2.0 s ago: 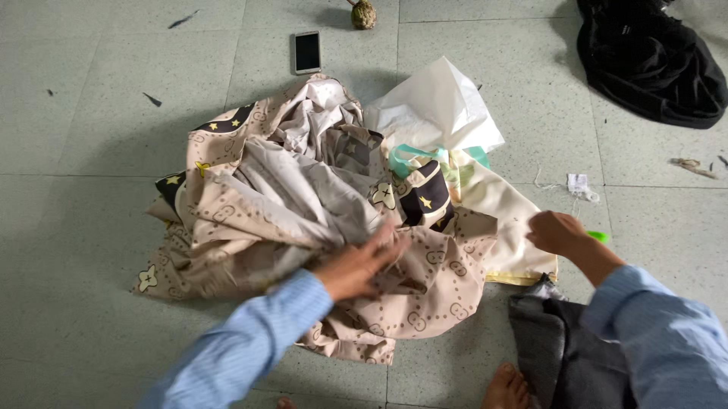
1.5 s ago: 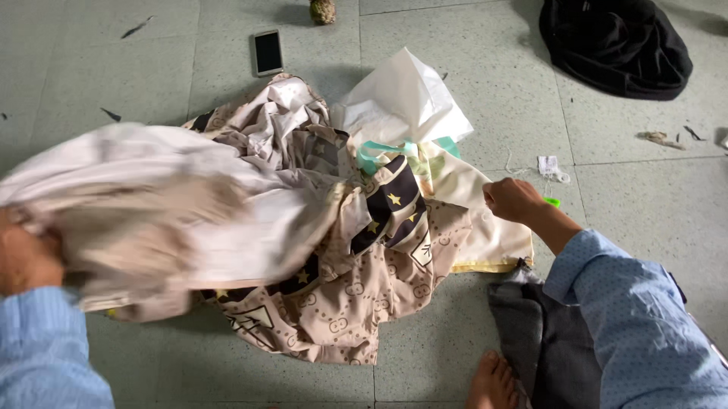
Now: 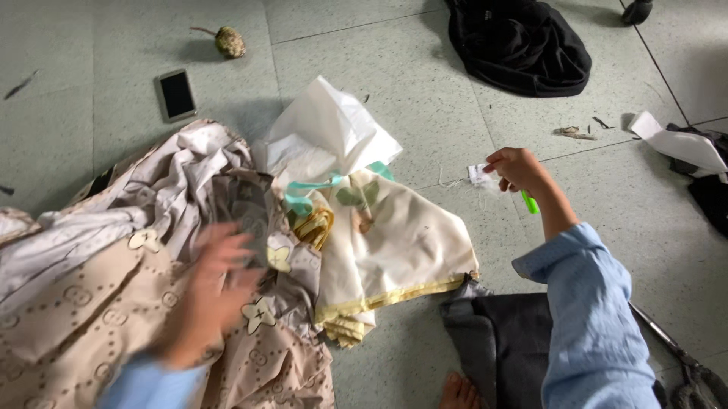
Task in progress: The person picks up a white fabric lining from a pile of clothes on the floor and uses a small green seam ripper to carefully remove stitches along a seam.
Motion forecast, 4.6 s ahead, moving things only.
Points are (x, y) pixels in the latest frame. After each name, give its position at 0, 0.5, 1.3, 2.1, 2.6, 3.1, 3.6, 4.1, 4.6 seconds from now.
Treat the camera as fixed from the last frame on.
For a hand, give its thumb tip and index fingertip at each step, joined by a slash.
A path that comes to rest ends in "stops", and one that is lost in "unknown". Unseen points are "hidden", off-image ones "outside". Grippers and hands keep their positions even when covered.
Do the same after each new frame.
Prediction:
cream and yellow fabric lining: (387, 244) (387, 244) (387, 244) (312, 204) outside (206, 372) (212, 351) (212, 344) (184, 376)
green thread snips: (529, 201) (521, 214) (525, 227) hidden hidden (249, 307) (177, 274) (389, 150) hidden
white plastic bag: (330, 131) (330, 131) (330, 131) (330, 131) (155, 129) (245, 167) (113, 163) (191, 149) (275, 133)
small white thread wad: (489, 185) (464, 188) (422, 193) stops
left hand: (321, 266)/(317, 249) (464, 213)/(465, 203) (326, 172)/(324, 158) (257, 278)/(251, 278) outside (80, 304)/(95, 305) (223, 286)/(211, 275) (31, 303)/(8, 262) (8, 299)/outside
right hand: (498, 169)/(488, 163) (503, 182)/(483, 172) (535, 184)/(549, 177) (342, 214)/(329, 195) (124, 309)/(111, 290) (170, 264)/(153, 242) (62, 168)/(12, 142) (369, 54)/(353, 23) (157, 279)/(131, 259)

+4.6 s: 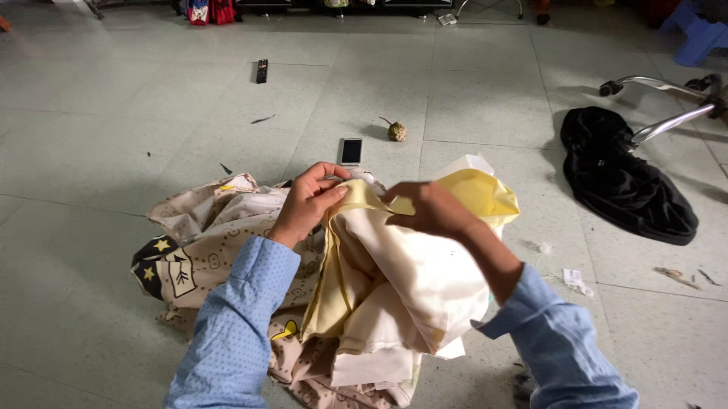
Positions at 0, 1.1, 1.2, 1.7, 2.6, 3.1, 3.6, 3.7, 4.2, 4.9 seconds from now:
cream and yellow fabric lining: (398, 267) (413, 277) (406, 277) (410, 271) (416, 275) (425, 271) stops
green thread snips: hidden (432, 216) (412, 217) (397, 222) (464, 231) (456, 256) (453, 272) (454, 271) (453, 270) (444, 262)
left hand: (345, 189)/(347, 175) (377, 226)/(378, 225) (376, 223)/(377, 224) (377, 224)/(379, 226) (391, 254)/(387, 254) (409, 245)/(414, 246) (418, 252)/(422, 251) (419, 252)/(422, 251) (421, 255)/(424, 251) (426, 261)/(425, 265)
right hand: (394, 215)/(387, 200) (420, 164)/(416, 148) (404, 175)/(407, 141) (375, 213)/(368, 193) (434, 245)/(435, 243) (442, 262)/(444, 233) (436, 271)/(438, 246) (435, 270)/(437, 245) (434, 267)/(437, 243) (435, 270)/(437, 250)

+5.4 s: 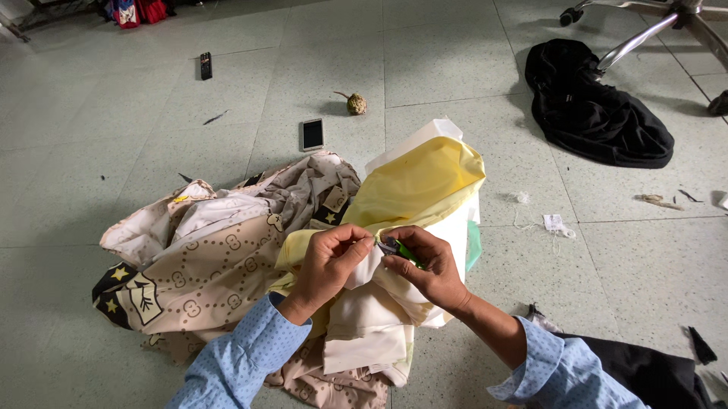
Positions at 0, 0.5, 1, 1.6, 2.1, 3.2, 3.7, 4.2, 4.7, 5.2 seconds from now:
green thread snips: (400, 250) (400, 251) (399, 247) (415, 249) (418, 250) (414, 248) (413, 242) (396, 259) (390, 270) (403, 240)
left hand: (371, 238)/(375, 248) (371, 239)/(375, 249) (376, 241)/(378, 250) (375, 241)/(373, 245) (384, 234)/(386, 233) (369, 255)/(363, 228) (369, 257)/(367, 233) (374, 255)/(378, 238) (379, 248)/(376, 241) (364, 232)/(355, 232)
right hand: (383, 260)/(384, 237) (384, 261)/(383, 239) (386, 259)/(388, 238) (399, 245)/(410, 226) (401, 241)/(409, 220) (390, 245)/(384, 237) (390, 245)/(383, 230) (388, 252)/(383, 250) (383, 267)/(381, 263) (380, 248)/(376, 248)

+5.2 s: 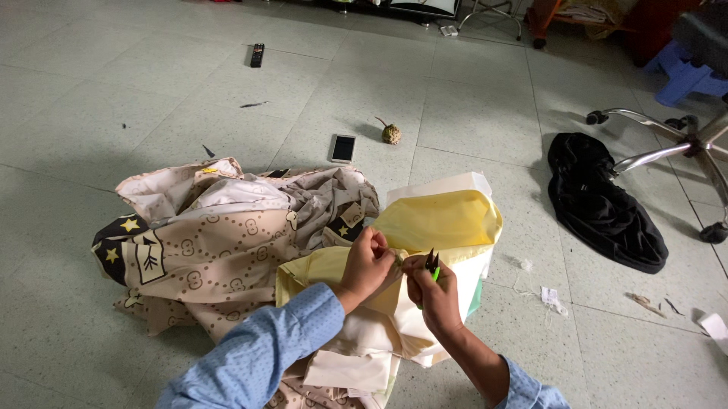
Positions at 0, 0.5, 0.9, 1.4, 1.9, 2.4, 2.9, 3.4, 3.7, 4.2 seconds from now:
green thread snips: (433, 268) (443, 271) (454, 268) (408, 287) (442, 276) (412, 286) (411, 300) (422, 273) (433, 286) (405, 295)
left hand: (393, 251)/(385, 248) (379, 247)/(373, 243) (385, 266)/(388, 250) (389, 276)/(393, 252) (382, 270)/(390, 248) (387, 273)/(395, 251) (391, 274)/(393, 261) (381, 269)/(382, 246) (367, 261)/(374, 261) (374, 269)/(380, 279)
right hand: (409, 270)/(405, 269) (416, 270)/(420, 269) (427, 261)/(428, 254) (406, 279)/(402, 272) (424, 266)/(414, 261) (406, 279)/(403, 273) (394, 296)/(395, 288) (405, 269)/(401, 260) (420, 285)/(419, 280) (394, 280)/(391, 272)

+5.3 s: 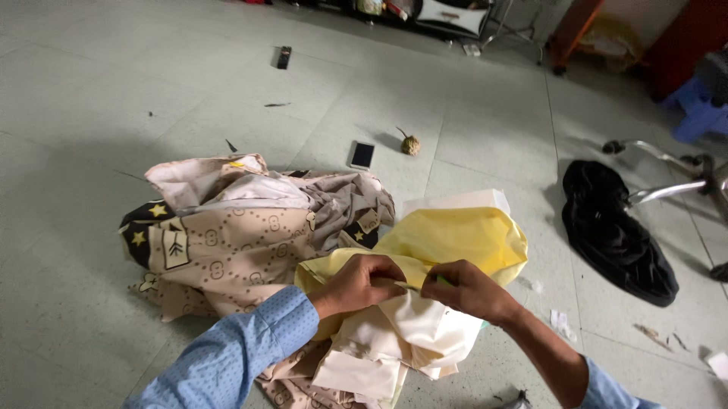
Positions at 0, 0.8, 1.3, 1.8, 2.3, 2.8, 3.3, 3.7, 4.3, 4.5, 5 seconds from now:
cream and yellow fabric lining: (412, 295) (399, 308) (415, 325) (415, 332) (405, 334) (399, 328) (404, 328) (395, 328) (402, 318) (414, 328) (427, 339)
green thread snips: (441, 282) (500, 229) (509, 250) (502, 277) (451, 311) (459, 335) (490, 316) (450, 331) (511, 281) (580, 258) (589, 249)
left hand: (404, 294)/(405, 278) (392, 266)/(376, 277) (414, 283)/(407, 273) (435, 282)/(426, 291) (424, 291)/(424, 286) (438, 294)/(437, 292) (429, 314)/(422, 300) (415, 317)/(412, 315) (400, 285)/(400, 274) (408, 284)/(414, 285) (421, 327)/(420, 314)
right hand: (424, 289)/(429, 297) (466, 231)/(453, 228) (478, 251)/(469, 256) (458, 278)/(455, 283) (430, 305)/(448, 319) (441, 320)/(457, 338) (469, 288)/(453, 299) (435, 324)/(454, 325) (496, 261)/(519, 273) (543, 231)/(570, 256) (549, 227)/(555, 260)

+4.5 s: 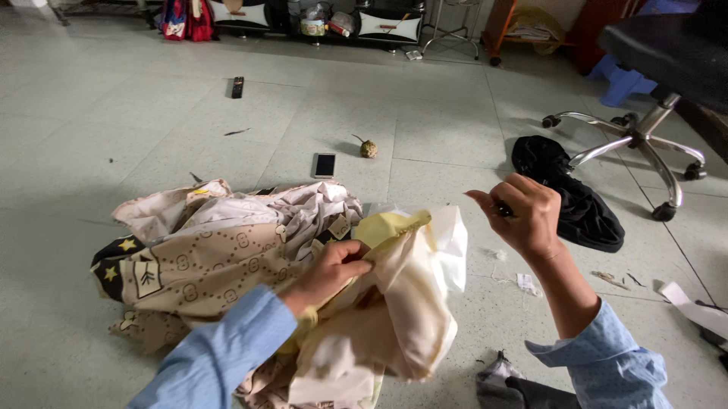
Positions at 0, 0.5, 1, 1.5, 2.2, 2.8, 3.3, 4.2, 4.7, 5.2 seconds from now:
cream and yellow fabric lining: (381, 301) (395, 309) (388, 305) (385, 309) (384, 313) (375, 313) stops
green thread snips: (504, 209) (510, 200) (500, 212) (419, 270) (419, 288) (451, 250) (460, 251) (445, 258) (416, 311) (435, 274)
left hand: (370, 262)/(376, 263) (389, 300)/(386, 288) (368, 247)/(368, 249) (384, 264)/(381, 265) (383, 287)/(377, 290) (408, 273)/(408, 277) (373, 280)/(376, 285) (372, 275)/(372, 276) (379, 284)/(371, 284) (384, 290)/(389, 270)
right hand: (471, 192)/(497, 209) (476, 189)/(486, 215) (474, 204)/(467, 218) (413, 263)/(421, 261) (404, 290)/(404, 287) (428, 230)/(422, 233) (436, 237)/(429, 241) (414, 269)/(432, 282) (396, 343)/(417, 344) (406, 289)/(420, 303)

